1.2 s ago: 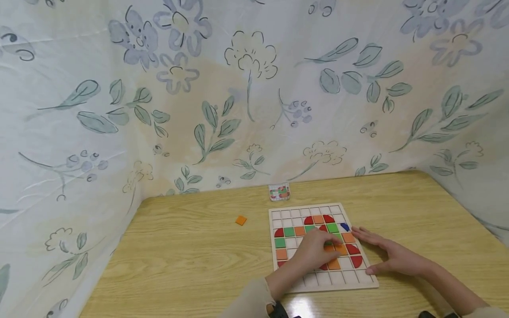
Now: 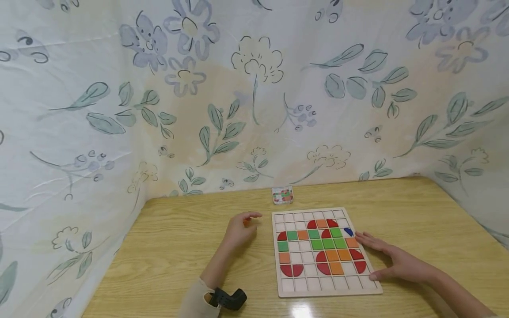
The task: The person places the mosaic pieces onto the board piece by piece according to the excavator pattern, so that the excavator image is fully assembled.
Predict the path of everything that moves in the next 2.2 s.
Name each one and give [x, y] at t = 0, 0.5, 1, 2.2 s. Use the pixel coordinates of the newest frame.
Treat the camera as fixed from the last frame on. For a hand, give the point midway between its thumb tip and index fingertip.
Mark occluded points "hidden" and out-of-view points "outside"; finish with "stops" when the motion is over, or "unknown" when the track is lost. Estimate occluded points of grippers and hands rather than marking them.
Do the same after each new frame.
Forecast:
orange square tile: [247, 222] [244, 222] [249, 224] [326, 258]
left hand: [260, 222] [248, 223] [250, 225] [331, 261]

